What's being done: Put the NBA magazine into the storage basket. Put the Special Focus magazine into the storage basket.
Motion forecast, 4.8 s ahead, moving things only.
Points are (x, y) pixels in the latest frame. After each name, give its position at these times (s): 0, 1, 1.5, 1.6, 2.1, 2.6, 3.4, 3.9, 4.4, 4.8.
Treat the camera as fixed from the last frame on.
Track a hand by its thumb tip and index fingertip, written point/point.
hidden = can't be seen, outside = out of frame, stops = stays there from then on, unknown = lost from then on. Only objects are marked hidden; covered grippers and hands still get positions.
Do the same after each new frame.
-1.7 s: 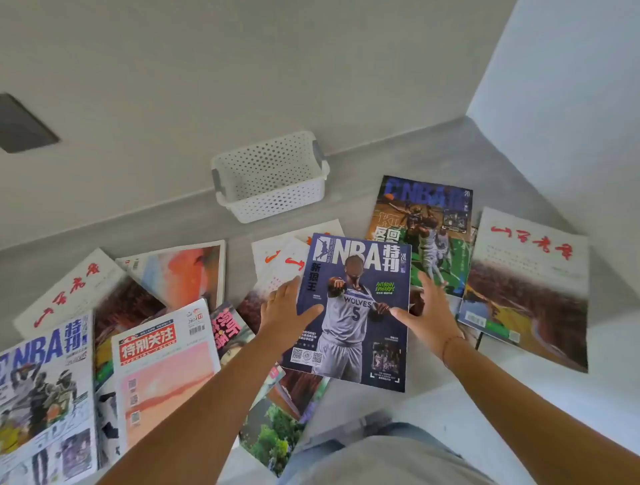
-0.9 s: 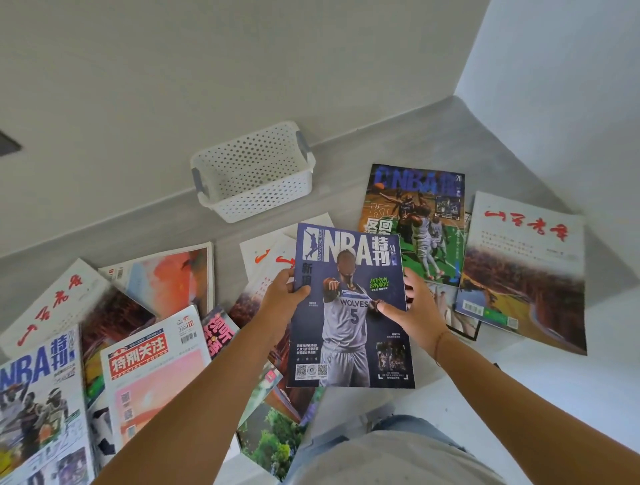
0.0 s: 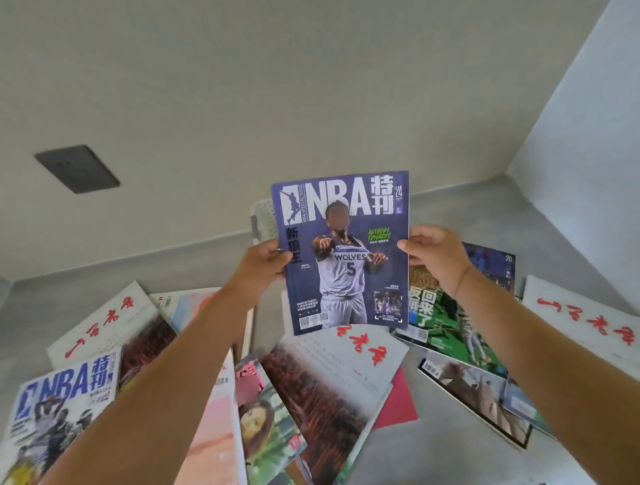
purple NBA magazine with Wolves player: (345, 253) (295, 166) (298, 177) stops
Special Focus magazine with peach cover: (215, 430) (215, 430) (215, 430) (215, 430) (215, 430) (215, 430) (131, 482) (190, 330) (274, 152) (284, 169)
left hand: (289, 256)/(296, 244) (255, 175)/(252, 171) (254, 184)/(252, 182) (254, 183)/(252, 181) (246, 194)/(240, 196) (202, 325)/(198, 317) (142, 419)/(145, 413) (180, 329)/(187, 321) (241, 182)/(240, 173) (258, 196)/(258, 191)
right hand: (398, 244)/(398, 236) (338, 154)/(340, 148) (342, 162)/(341, 163) (343, 160)/(341, 163) (341, 168)/(349, 166) (290, 304)/(294, 297) (227, 395)/(230, 373) (277, 308)/(271, 307) (330, 161)/(331, 154) (332, 177)/(328, 173)

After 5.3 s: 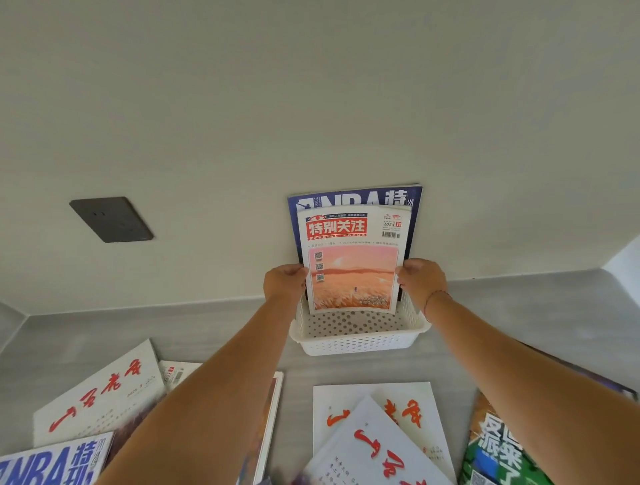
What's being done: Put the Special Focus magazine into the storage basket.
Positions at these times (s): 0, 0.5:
right hand: (400, 269)/(394, 275) (392, 268)/(392, 258)

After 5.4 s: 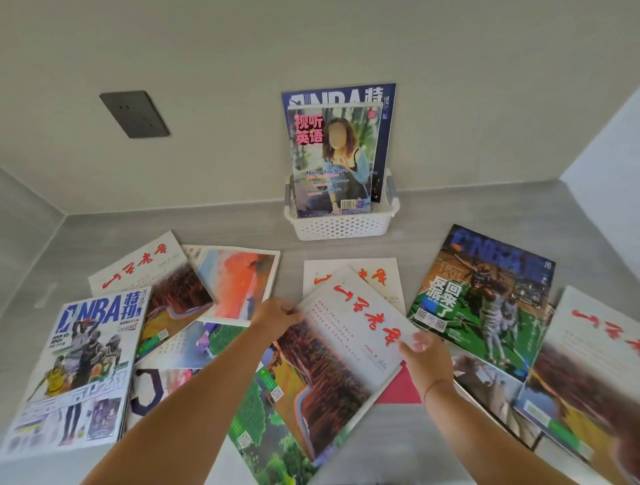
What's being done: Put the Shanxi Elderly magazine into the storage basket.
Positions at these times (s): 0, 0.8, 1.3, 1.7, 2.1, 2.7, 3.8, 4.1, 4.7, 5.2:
Shanxi Elderly magazine with red forest cover: (335, 360) (360, 298) (348, 153) (341, 143) (336, 154) (337, 146) (313, 166) stops
Shanxi Elderly magazine with green lake cover: (268, 440) (268, 440) (268, 440) (268, 440) (268, 440) (268, 440) (266, 401) (271, 419) (295, 293) (326, 102)
left hand: (304, 315)/(296, 311) (306, 280)/(311, 270) (290, 169)/(290, 164) (292, 157)/(292, 155) (292, 172)/(291, 169) (292, 170)/(295, 171) (279, 327)/(279, 325) (284, 340)/(282, 336) (292, 265)/(296, 263) (291, 132)/(290, 127)
right hand: (398, 340)/(409, 334) (384, 336)/(386, 333) (392, 173)/(395, 170) (384, 157)/(383, 157) (379, 162)/(377, 170) (381, 162)/(380, 165) (382, 359)/(382, 350) (373, 393)/(388, 384) (385, 323)/(381, 326) (399, 139)/(396, 136)

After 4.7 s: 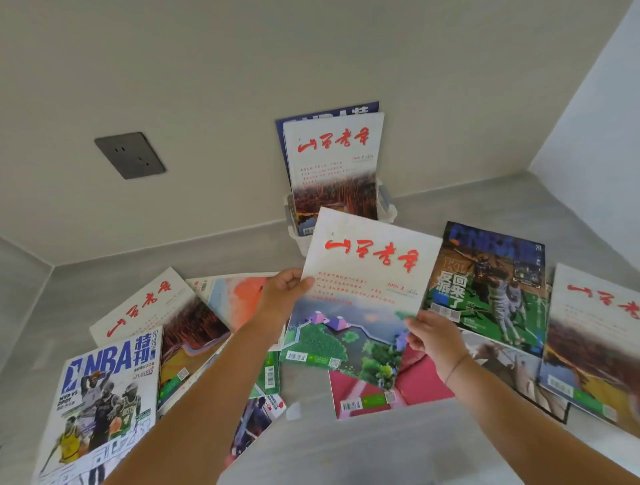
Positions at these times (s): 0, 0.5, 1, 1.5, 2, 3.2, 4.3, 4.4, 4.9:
Shanxi Elderly magazine with green lake cover: (360, 298) (342, 147) (336, 166) (338, 162) (344, 167) (344, 167) (344, 167) (344, 167) hidden
Shanxi Elderly magazine with pink lake cover: (400, 390) (400, 390) (400, 390) (400, 390) (400, 390) (378, 333) (343, 129) (341, 149) (339, 174)
left hand: (311, 281)/(314, 279) (291, 156)/(289, 152) (294, 182)/(292, 181) (291, 188)/(286, 191) (292, 253)/(288, 253) (343, 319)/(332, 316) (292, 148)/(293, 141) (295, 166)/(294, 159) (296, 187)/(290, 180)
right hand: (406, 324)/(405, 328) (392, 151)/(389, 148) (375, 176)/(372, 178) (377, 182)/(376, 183) (382, 258)/(382, 252) (395, 314)/(404, 302) (383, 145)/(379, 143) (379, 162)/(376, 161) (380, 176)/(372, 172)

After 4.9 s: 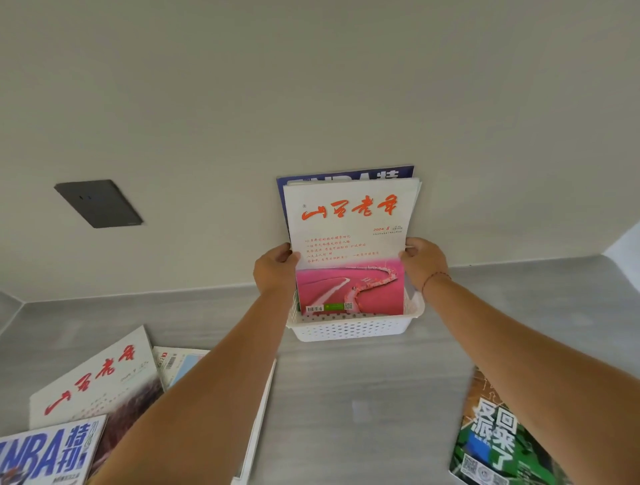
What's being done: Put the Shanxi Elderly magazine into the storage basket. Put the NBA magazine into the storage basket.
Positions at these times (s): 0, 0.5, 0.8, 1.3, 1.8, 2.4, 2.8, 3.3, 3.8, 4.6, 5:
Shanxi Elderly magazine with pink lake cover: (351, 250) (348, 249) (346, 244) (353, 251) (352, 252) (348, 243) stops
NBA magazine with green court cover: (505, 440) (505, 440) (505, 440) (505, 440) (505, 440) (505, 440) (505, 440) (505, 440) (505, 440) (599, 460) (608, 383)
left hand: (297, 255)/(291, 244) (292, 252)/(301, 241) (288, 253)/(297, 240) (306, 256)/(281, 235) (305, 265)/(297, 239) (300, 250)/(289, 227) (291, 248)/(295, 252) (298, 261)/(282, 247) (455, 397)/(437, 371) (510, 394)/(508, 384) (516, 358)/(530, 344)
right hand: (405, 252)/(396, 243) (389, 248)/(389, 226) (391, 247)/(388, 218) (381, 244)/(390, 230) (391, 255)/(397, 230) (385, 239)/(392, 226) (389, 237)/(390, 236) (403, 255)/(422, 242) (589, 445)/(606, 430) (609, 479)/(626, 450) (604, 413)/(593, 395)

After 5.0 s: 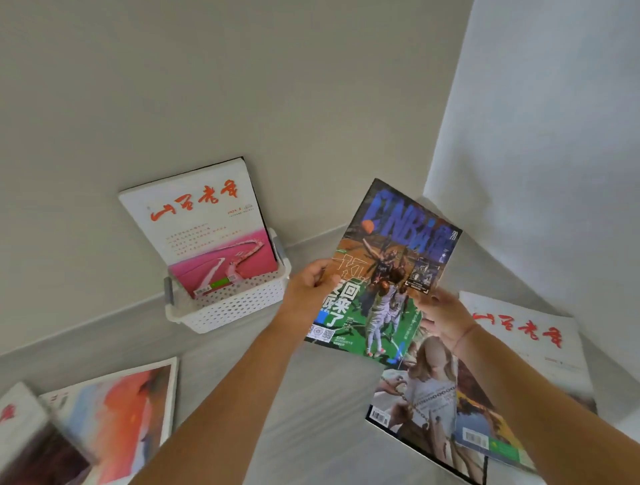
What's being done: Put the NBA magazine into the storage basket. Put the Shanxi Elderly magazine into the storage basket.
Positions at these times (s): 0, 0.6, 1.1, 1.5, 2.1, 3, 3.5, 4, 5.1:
NBA magazine with green court cover: (385, 272) (205, 207) (223, 235) (220, 235) stops
Shanxi Elderly magazine with red forest cover: (530, 370) (530, 370) (530, 370) (530, 370) (530, 370) (530, 392) (546, 348) (349, 232) (210, 237)
left hand: (339, 278)/(344, 265) (143, 241)/(148, 228) (156, 258)/(159, 249) (153, 256)/(164, 246) (183, 267)/(167, 254) (487, 375)/(476, 364) (499, 349)/(508, 336) (287, 266)/(292, 255) (162, 267)/(158, 259)
right hand: (411, 298)/(407, 289) (252, 200)/(252, 205) (265, 220)/(261, 216) (253, 227)/(253, 218) (292, 249)/(304, 225) (562, 430)/(590, 411) (553, 387)/(568, 373) (402, 268)/(399, 258) (263, 230)/(261, 227)

